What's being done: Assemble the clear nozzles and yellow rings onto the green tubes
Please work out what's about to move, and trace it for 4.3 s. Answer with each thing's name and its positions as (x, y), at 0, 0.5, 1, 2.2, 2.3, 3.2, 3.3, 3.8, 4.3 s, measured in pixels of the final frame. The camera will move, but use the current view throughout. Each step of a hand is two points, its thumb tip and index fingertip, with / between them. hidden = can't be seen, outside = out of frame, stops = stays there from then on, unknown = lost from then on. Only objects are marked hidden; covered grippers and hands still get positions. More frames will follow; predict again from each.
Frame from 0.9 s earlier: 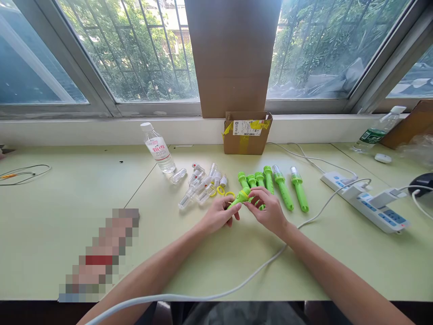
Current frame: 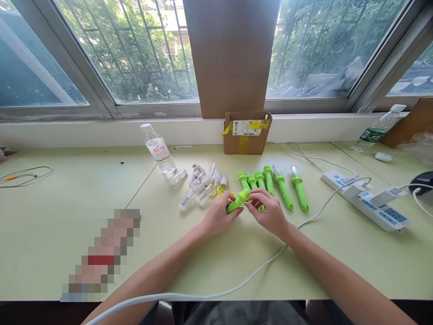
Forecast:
left hand: (242, 208)/(235, 205) (242, 203)/(238, 206) (243, 210)/(234, 203) (245, 210)/(239, 208) (245, 210)/(239, 205) (242, 205)/(242, 211) (242, 205)/(242, 212) (241, 203)/(242, 209) (237, 199)/(240, 211)

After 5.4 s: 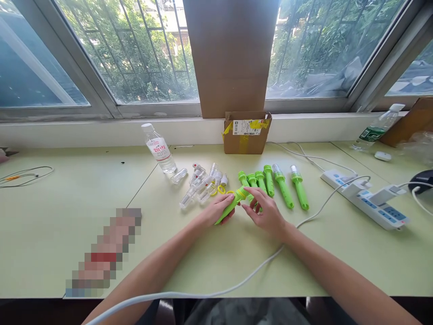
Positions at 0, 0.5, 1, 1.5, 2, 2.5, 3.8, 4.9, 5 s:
green tube: (231, 205) (232, 205) (232, 203) (231, 204) (231, 203) (230, 201) (225, 195) stops
yellow ring: (242, 193) (242, 194) (240, 191) (239, 191) (238, 190) (236, 188) (228, 183) (231, 186) (232, 185)
small white and clear insert: (224, 180) (224, 180) (224, 180) (224, 180) (224, 180) (224, 180) (238, 179) (249, 182) (248, 182)
left hand: (236, 195)/(237, 207) (239, 198)/(239, 208) (238, 195)/(239, 204) (237, 195)/(238, 203) (237, 194)/(239, 202) (235, 192)/(236, 201) (230, 188)/(229, 197) stops
right hand: (245, 206)/(243, 191) (248, 202)/(242, 194) (251, 197)/(247, 188) (252, 193)/(253, 195) (251, 193)/(251, 196) (252, 187)/(250, 184) (232, 185)/(233, 179) (241, 189)/(248, 188) (241, 190)/(247, 189)

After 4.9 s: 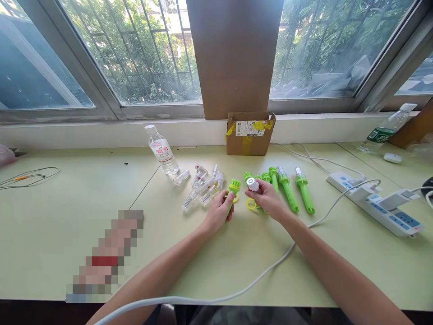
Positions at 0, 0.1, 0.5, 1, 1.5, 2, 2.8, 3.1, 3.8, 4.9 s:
green tube: (231, 197) (231, 197) (232, 195) (234, 200) (235, 202) (236, 203) (238, 203) (235, 199) (231, 195) (218, 190)
yellow ring: (234, 188) (235, 188) (237, 189) (242, 194) (244, 197) (245, 199) (247, 199) (241, 194) (235, 189) (220, 183)
small white and clear insert: (252, 184) (252, 185) (255, 182) (254, 186) (257, 191) (258, 193) (259, 194) (253, 184) (244, 177) (223, 166)
left hand: (235, 193)/(234, 201) (235, 192)/(235, 201) (237, 196)/(235, 201) (241, 202)/(236, 205) (241, 206)/(237, 205) (242, 208)/(239, 206) (242, 208)/(239, 206) (238, 203)/(236, 205) (234, 197)/(232, 202) (223, 191)/(222, 188)
right hand: (245, 192)/(251, 191) (245, 192)/(251, 191) (252, 184)/(254, 189) (256, 185)/(254, 184) (257, 190)/(254, 189) (251, 193)/(249, 195) (259, 184)/(260, 199) (258, 185)/(257, 196) (252, 203)/(245, 197) (221, 198)/(216, 197)

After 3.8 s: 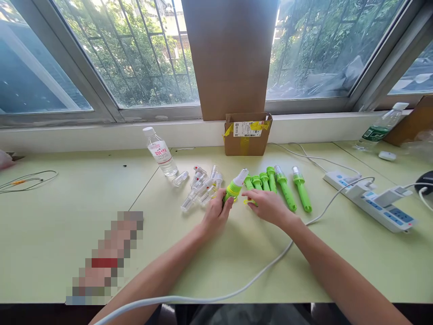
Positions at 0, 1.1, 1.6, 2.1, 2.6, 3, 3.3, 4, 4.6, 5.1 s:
green tube: (229, 195) (216, 190) (215, 190) (221, 196) (231, 201) (233, 201) (233, 201) (230, 200) (227, 195) (225, 194)
yellow ring: (233, 190) (218, 183) (217, 183) (224, 188) (238, 195) (240, 195) (240, 196) (236, 195) (233, 194) (231, 193)
small white and clear insert: (241, 177) (221, 167) (219, 166) (230, 173) (250, 184) (252, 186) (251, 186) (247, 187) (246, 193) (244, 191)
clear nozzle cover: (208, 196) hidden hidden (241, 183) (265, 174) (263, 177) (256, 182) (249, 185) (248, 193) (247, 191)
yellow ring: (249, 201) hidden hidden (232, 203) stops
left hand: (231, 198)/(230, 202) (220, 191)/(220, 188) (221, 191)/(217, 190) (228, 196)/(223, 195) (237, 204)/(232, 199) (238, 205)/(234, 201) (237, 205)/(233, 202) (234, 203)/(229, 200) (229, 198)/(227, 193) (227, 198)/(225, 192)
right hand: (250, 202)/(243, 197) (220, 199)/(214, 197) (217, 195)/(214, 196) (240, 188)/(240, 181) (263, 176)/(271, 160) (260, 179)/(269, 161) (251, 186)/(259, 166) (252, 186)/(250, 175) (254, 183)/(251, 196) (247, 190)/(246, 184)

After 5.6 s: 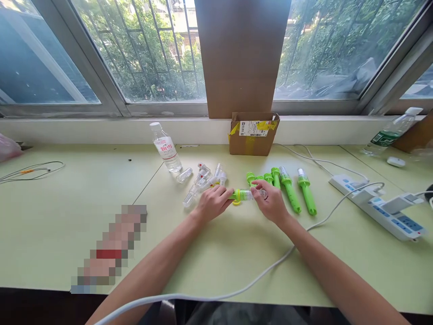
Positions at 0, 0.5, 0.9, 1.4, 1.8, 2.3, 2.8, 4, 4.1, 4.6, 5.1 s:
clear nozzle cover: (254, 194) (252, 191) (250, 194) (250, 196) (252, 198) (250, 196) (248, 199) (246, 202) (246, 202) (247, 198) (248, 197)
left hand: (234, 198)/(232, 193) (231, 196)/(229, 190) (231, 197)/(231, 191) (229, 194)/(228, 189) (230, 196)/(225, 195) (223, 191)/(222, 189) (222, 194)/(218, 198) (219, 198)/(221, 200) (220, 196)/(220, 200) (226, 193)/(223, 199) (232, 210)/(227, 215)
right hand: (253, 188)/(252, 188) (251, 195)/(247, 188) (252, 190)/(253, 198) (253, 193)/(250, 195) (255, 194)/(251, 197) (246, 201)/(247, 191) (245, 204)/(246, 195) (252, 197)/(251, 202) (253, 199)/(252, 205) (257, 196)/(253, 200) (253, 186)/(253, 191)

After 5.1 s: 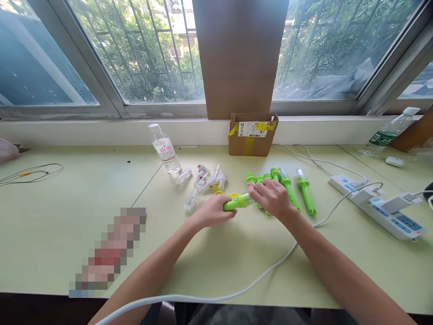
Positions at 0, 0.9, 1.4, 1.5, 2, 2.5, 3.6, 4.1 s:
left hand: (232, 211)/(226, 216) (222, 202)/(220, 205) (226, 211)/(220, 212) (229, 215)/(220, 217) (221, 202)/(219, 206) (225, 201)/(222, 202) (232, 214)/(222, 215) (220, 199)/(219, 200)
right hand: (252, 187)/(253, 192) (259, 200)/(255, 202) (254, 191)/(254, 196) (251, 188)/(253, 195) (258, 203)/(255, 205) (258, 194)/(256, 198) (249, 179)/(253, 187) (260, 196)/(256, 195)

